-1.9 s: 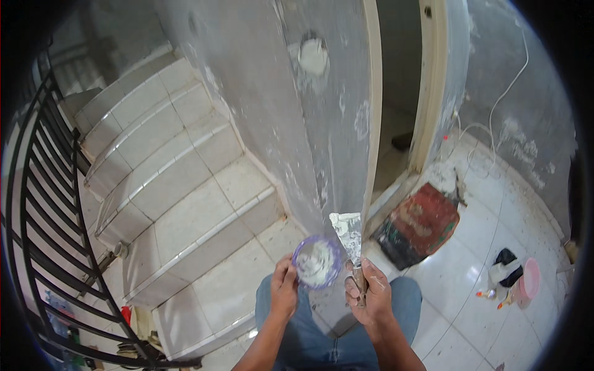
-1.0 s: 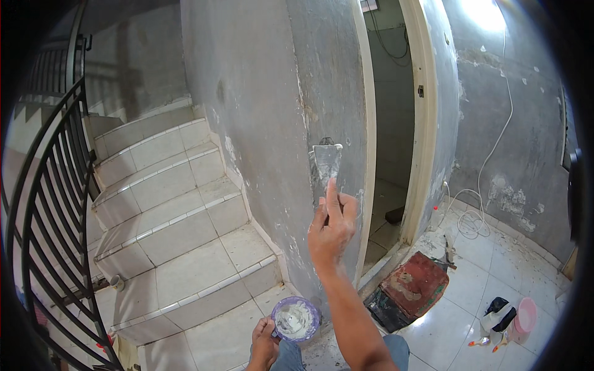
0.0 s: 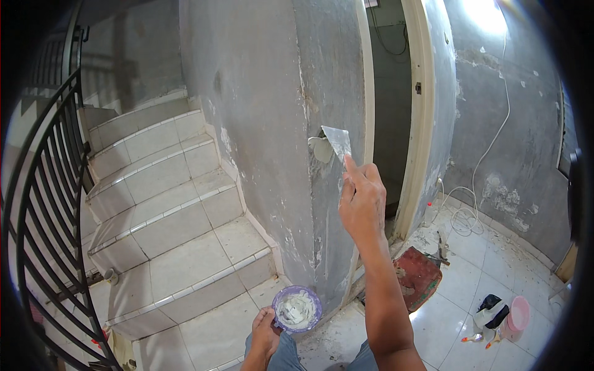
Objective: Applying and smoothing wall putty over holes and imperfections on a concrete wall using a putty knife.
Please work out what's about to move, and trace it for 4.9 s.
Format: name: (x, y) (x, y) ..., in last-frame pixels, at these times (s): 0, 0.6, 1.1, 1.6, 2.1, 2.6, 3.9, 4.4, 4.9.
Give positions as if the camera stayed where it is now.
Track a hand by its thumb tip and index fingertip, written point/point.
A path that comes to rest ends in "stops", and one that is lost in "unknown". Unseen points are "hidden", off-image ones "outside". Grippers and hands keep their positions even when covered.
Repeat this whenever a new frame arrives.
purple plastic cup of putty: (297, 310) (296, 307) (296, 295) (311, 295) (308, 307) (311, 316) (309, 328) (312, 324) (316, 317)
wooden-handled putty knife: (346, 158) (324, 225) (339, 293) (329, 299) (324, 316) (319, 320) (331, 332) (342, 317) (345, 323)
left hand: (271, 310)/(274, 310) (271, 308)/(275, 307) (264, 300)/(271, 299) (286, 304)/(291, 299) (283, 306)/(288, 304) (286, 308)/(290, 310) (299, 310)/(298, 315) (303, 309)/(304, 311) (302, 306)/(303, 310)
right hand: (349, 181)/(350, 159) (331, 249)/(330, 228) (351, 297)/(336, 293) (330, 312)/(328, 302) (329, 322)/(322, 319) (327, 323)/(320, 321) (349, 330)/(343, 330) (355, 320)/(350, 317) (354, 328)/(352, 321)

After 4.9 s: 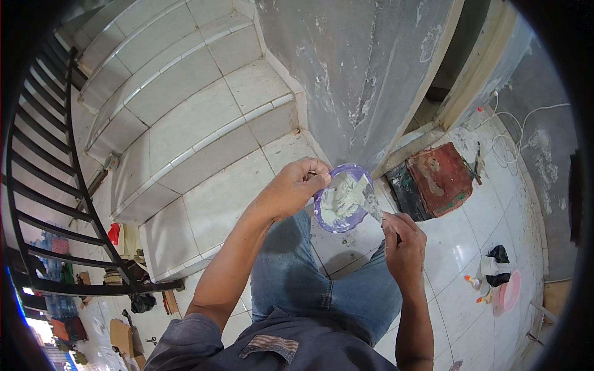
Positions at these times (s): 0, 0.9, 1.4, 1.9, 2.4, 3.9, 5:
purple plastic cup of putty: (343, 198) (359, 195) (365, 195) (361, 192) (325, 193) (324, 196) (323, 178)
wooden-handled putty knife: (378, 214) (386, 228) (364, 243) (351, 241) (407, 153) outside (407, 115)
left hand: (328, 179)/(328, 183) (340, 193)/(335, 193) (337, 197)/(336, 195) (333, 203)/(332, 200) (301, 192)/(304, 188) (301, 196)/(302, 195) (295, 183)/(297, 183)
right hand: (387, 225)/(387, 216) (392, 242)/(393, 229) (373, 250)/(366, 245) (364, 248)/(349, 247) (420, 169)/(405, 152) (453, 13)/outside (424, 126)/(407, 117)

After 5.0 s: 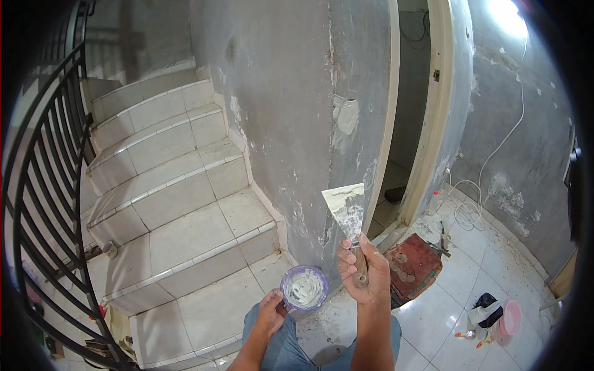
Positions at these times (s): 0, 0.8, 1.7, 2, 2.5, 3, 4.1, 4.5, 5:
purple plastic cup of putty: (303, 288) (303, 303) stops
wooden-handled putty knife: (353, 234) (342, 133) (361, 109) (366, 132) (354, 177) (365, 180) (369, 113) (366, 128) (351, 190)
left hand: (281, 294)/(282, 294) (282, 305)/(284, 304) stops
right hand: (365, 237)/(353, 235) (332, 152)/(343, 132) (374, 134)/(364, 115) (381, 154)/(370, 136) (364, 198)/(357, 178) (375, 185)/(364, 170) (378, 144)/(374, 119) (379, 149)/(371, 129) (358, 210)/(354, 189)

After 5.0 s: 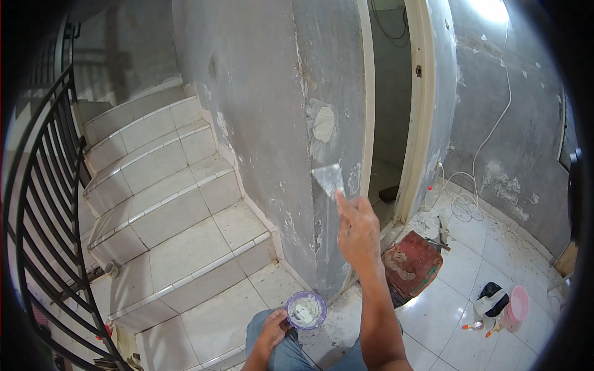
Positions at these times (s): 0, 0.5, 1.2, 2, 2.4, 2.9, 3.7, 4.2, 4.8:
purple plastic cup of putty: (305, 311) (304, 310) (302, 311) (305, 311) (306, 311) (302, 309) (179, 312) (169, 290) (192, 277)
wooden-handled putty knife: (337, 194) (344, 144) (282, 157) (349, 111) (351, 145) (331, 198) (343, 214) (333, 194) (337, 180)
left hand: (285, 312)/(286, 313) (284, 312)/(285, 312) (284, 312)/(286, 312) (284, 313)/(285, 313) (285, 312)/(286, 313) (281, 311)/(284, 312) (137, 296)/(152, 300) (133, 268)/(147, 274) (157, 255)/(170, 259)
right hand: (346, 213)/(340, 193) (342, 163)/(345, 147) (282, 181)/(293, 149) (370, 133)/(349, 112) (365, 168)/(350, 146) (342, 222)/(336, 197) (352, 204)/(341, 218) (343, 186)/(333, 197) (345, 169)/(336, 181)

